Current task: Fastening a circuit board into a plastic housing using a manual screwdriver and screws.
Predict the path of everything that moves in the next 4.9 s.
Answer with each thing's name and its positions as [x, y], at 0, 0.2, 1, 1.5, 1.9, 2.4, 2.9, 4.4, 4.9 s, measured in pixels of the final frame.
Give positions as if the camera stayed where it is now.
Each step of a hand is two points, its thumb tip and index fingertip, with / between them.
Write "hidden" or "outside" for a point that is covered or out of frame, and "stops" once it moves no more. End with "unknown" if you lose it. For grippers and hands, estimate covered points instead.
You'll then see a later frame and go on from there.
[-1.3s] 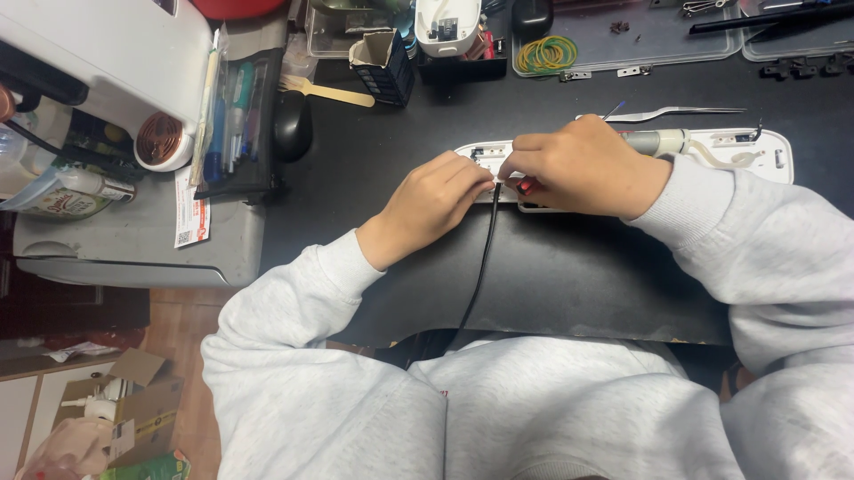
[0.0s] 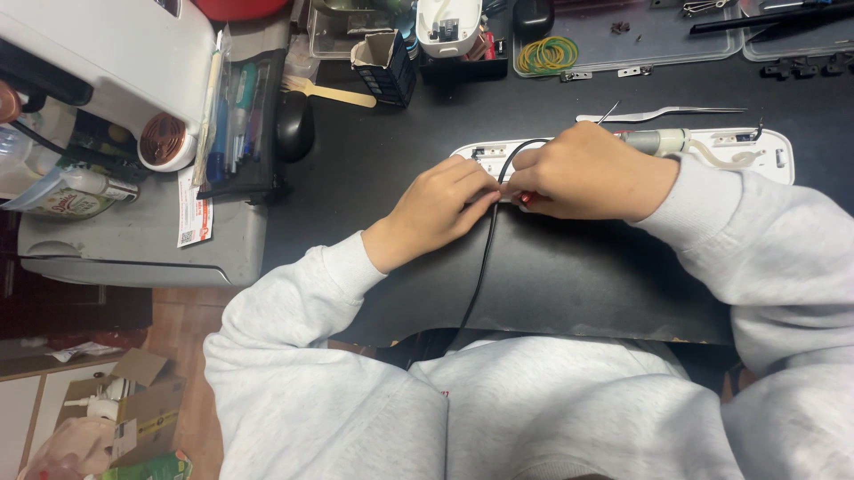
red-handled screwdriver: [526, 197] [528, 172] [536, 143] [532, 142] [534, 124] [521, 173] [517, 168] stops
right hand: [534, 200]/[532, 192] [537, 185]/[530, 180] [525, 158]/[539, 123] [517, 162]/[526, 124] [520, 142]/[534, 96] [506, 191]/[512, 165] [509, 180]/[512, 154] [514, 172]/[521, 137] [509, 176]/[523, 147]

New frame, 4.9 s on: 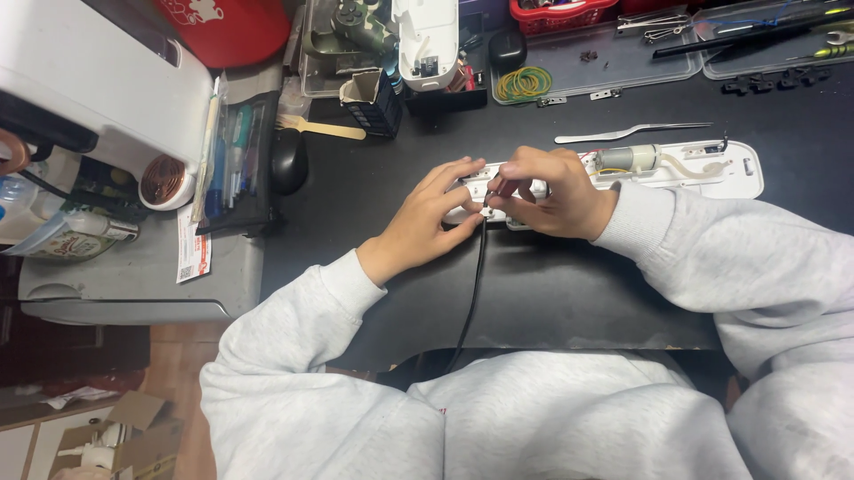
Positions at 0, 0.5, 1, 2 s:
red-handled screwdriver: [502, 187] [499, 184] outside [494, 140]
right hand: [492, 198]/[501, 171] [485, 196]/[487, 162] [620, 24]/[630, 20] [509, 141]/[517, 136]

